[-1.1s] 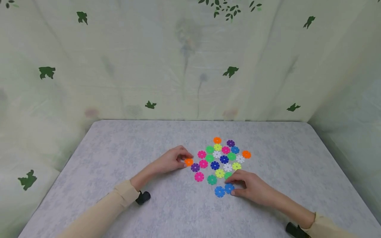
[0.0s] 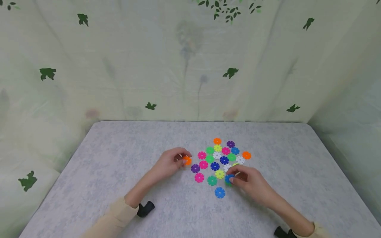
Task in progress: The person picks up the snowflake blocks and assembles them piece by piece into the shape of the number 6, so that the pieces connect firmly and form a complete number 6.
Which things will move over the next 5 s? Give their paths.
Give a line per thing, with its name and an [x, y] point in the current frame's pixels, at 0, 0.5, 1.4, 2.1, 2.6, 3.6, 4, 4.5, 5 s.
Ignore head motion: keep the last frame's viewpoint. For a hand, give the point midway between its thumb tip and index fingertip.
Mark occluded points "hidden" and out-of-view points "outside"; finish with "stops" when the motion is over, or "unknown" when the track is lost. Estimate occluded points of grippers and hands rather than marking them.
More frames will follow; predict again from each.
orange snowflake block: [187, 161] [192, 165] [202, 180] [204, 185] [202, 181] [199, 181] [199, 180] [201, 181] [203, 184]
blue snowflake block: [230, 178] [226, 172] [214, 175] [210, 180] [208, 175] [205, 175] [205, 175] [208, 177] [209, 181]
teal green snowflake block: [212, 180] [212, 180] [212, 180] [212, 180] [212, 180] [213, 181] [219, 177] [220, 176] [217, 180]
left hand: [182, 160] [187, 163] [198, 176] [200, 180] [200, 176] [197, 177] [197, 176] [200, 177] [201, 181]
right hand: [223, 179] [220, 170] [210, 173] [206, 178] [207, 174] [207, 181] [213, 176] [214, 172] [210, 176]

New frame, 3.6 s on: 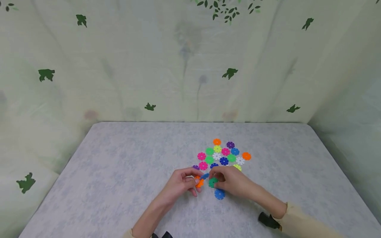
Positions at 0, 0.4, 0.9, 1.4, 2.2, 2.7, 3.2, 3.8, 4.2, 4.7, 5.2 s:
orange snowflake block: [199, 182] [199, 181] [201, 182] [202, 186] [202, 189] [200, 197] [197, 193] [200, 196] [202, 196] [204, 199] [203, 205]
blue snowflake block: [205, 177] [205, 176] [207, 178] [209, 182] [208, 184] [203, 189] [199, 185] [201, 187] [203, 187] [205, 190] [206, 195]
teal green snowflake block: [213, 182] [219, 178] [219, 177] [216, 181] [214, 178] [206, 181] [203, 177] [203, 178] [204, 179] [206, 180] [209, 187]
light green snowflake block: [228, 184] [228, 184] [228, 184] [228, 184] [228, 184] [228, 184] [228, 184] [230, 183] [231, 184] [226, 179] [217, 182]
left hand: [196, 178] [196, 177] [199, 178] [200, 183] [203, 179] [201, 180] [197, 173] [198, 175] [199, 176] [201, 178] [205, 184]
right hand: [206, 182] [212, 177] [213, 173] [210, 177] [208, 175] [209, 176] [222, 177] [224, 183] [226, 184] [220, 178] [214, 180]

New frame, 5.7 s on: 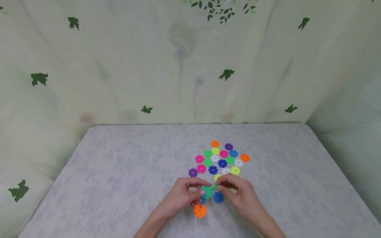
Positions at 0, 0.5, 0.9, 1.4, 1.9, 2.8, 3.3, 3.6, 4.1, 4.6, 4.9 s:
orange snowflake block: [200, 211] [201, 212] [200, 214] [201, 214] [204, 213] [199, 203] [199, 203] [199, 202] [197, 201] [199, 204] [200, 207]
blue snowflake block: [203, 201] [203, 202] [203, 204] [204, 204] [206, 203] [199, 194] [198, 193] [198, 193] [197, 192] [200, 195] [200, 198]
teal green snowflake block: [207, 192] [207, 194] [207, 196] [208, 196] [209, 195] [200, 186] [199, 185] [199, 185] [199, 185] [202, 187] [203, 190]
light green snowflake block: [214, 188] [212, 188] [211, 190] [211, 191] [211, 189] [203, 178] [203, 178] [202, 178] [203, 178] [206, 181] [207, 184]
yellow snowflake block: [235, 171] [235, 171] [235, 171] [235, 171] [235, 171] [235, 171] [235, 171] [235, 173] [230, 173] [220, 177] [217, 180]
left hand: [203, 189] [203, 189] [203, 191] [204, 191] [205, 188] [196, 181] [195, 180] [195, 179] [195, 178] [198, 182] [200, 185]
right hand: [210, 186] [209, 187] [209, 190] [208, 189] [207, 186] [226, 172] [229, 172] [229, 172] [222, 172] [213, 175] [210, 177]

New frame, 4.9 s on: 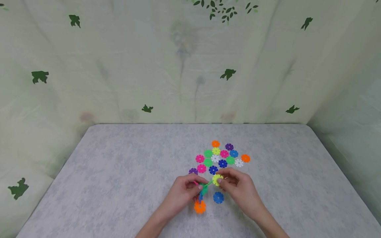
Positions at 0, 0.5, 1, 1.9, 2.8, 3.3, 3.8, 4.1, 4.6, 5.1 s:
orange snowflake block: [200, 207] [200, 208] [208, 211] [213, 215] [213, 212] [212, 213] [213, 211] [215, 211] [213, 218] [209, 227]
blue snowflake block: [201, 198] [201, 198] [206, 201] [208, 208] [207, 205] [205, 206] [207, 205] [208, 205] [208, 211] [204, 217]
teal green snowflake block: [204, 190] [205, 191] [206, 193] [202, 200] [201, 197] [199, 199] [200, 197] [202, 198] [202, 203] [200, 208]
light green snowflake block: [208, 184] [208, 187] [208, 186] [202, 191] [201, 189] [199, 190] [200, 189] [201, 189] [202, 194] [202, 199]
yellow snowflake block: [218, 180] [215, 181] [213, 179] [203, 182] [200, 180] [199, 181] [201, 180] [201, 181] [204, 184] [206, 189]
yellow snowflake block: [219, 179] [219, 179] [219, 179] [219, 179] [219, 180] [221, 182] [222, 179] [218, 178] [213, 179] [210, 184]
left hand: [200, 185] [201, 186] [202, 184] [197, 179] [195, 179] [194, 179] [196, 178] [196, 179] [199, 182] [201, 185]
right hand: [210, 177] [208, 177] [209, 178] [210, 177] [214, 180] [214, 182] [215, 178] [212, 177] [210, 178] [206, 183]

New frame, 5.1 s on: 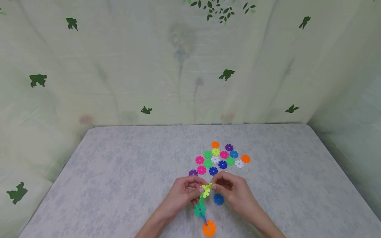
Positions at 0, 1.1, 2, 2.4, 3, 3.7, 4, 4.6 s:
orange snowflake block: [209, 229] [210, 219] [209, 222] [207, 225] [205, 227] [219, 223] [222, 222] [222, 220]
blue snowflake block: [204, 219] [204, 212] [203, 215] [202, 217] [201, 218] [211, 219] [213, 220] [214, 219]
teal green snowflake block: [200, 210] [198, 205] [198, 207] [198, 208] [197, 208] [204, 215] [205, 217] [206, 217]
light green snowflake block: [202, 200] [198, 196] [198, 198] [198, 199] [199, 200] [201, 208] stops
yellow snowflake block: [205, 191] [199, 187] [200, 188] [201, 190] [203, 191] [199, 198] [198, 201] [196, 202]
yellow snowflake block: [210, 186] [203, 180] [205, 182] [207, 185] [209, 187] [203, 192] [201, 191] [199, 193]
blue snowflake block: [218, 199] [218, 198] [218, 180] [216, 181] [215, 184] [207, 186] [203, 185] [200, 185]
right hand: [206, 185] [211, 198] [212, 180] [209, 179] [208, 180] [203, 183] [207, 179] [229, 167]

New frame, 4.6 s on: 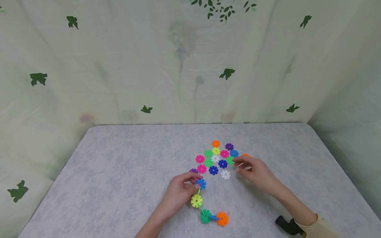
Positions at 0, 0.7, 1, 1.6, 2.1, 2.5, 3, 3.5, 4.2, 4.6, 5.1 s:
orange snowflake block: [222, 219] [223, 221] [224, 220] [223, 220] [225, 213] [226, 220] [228, 230] [228, 232] [228, 231] [226, 217] [227, 212]
blue snowflake block: [214, 218] [215, 219] [215, 220] [214, 219] [217, 213] [217, 219] [219, 228] [218, 230] [219, 229] [219, 217] [220, 214]
teal green snowflake block: [206, 216] [206, 218] [207, 218] [206, 217] [208, 212] [209, 216] [210, 223] [209, 225] [210, 225] [211, 217] [211, 215]
light green snowflake block: [201, 210] [201, 211] [202, 212] [202, 210] [203, 205] [204, 209] [206, 214] [205, 216] [205, 216] [206, 211] [205, 210]
orange snowflake block: [246, 155] [246, 158] [246, 158] [242, 161] [237, 169] [225, 174] [215, 181] [214, 183] [213, 184] [207, 181] [203, 179]
right hand: [229, 166] [240, 157] [240, 159] [236, 160] [232, 167] [220, 172] [212, 179] [210, 180] [209, 182] [210, 181] [228, 173]

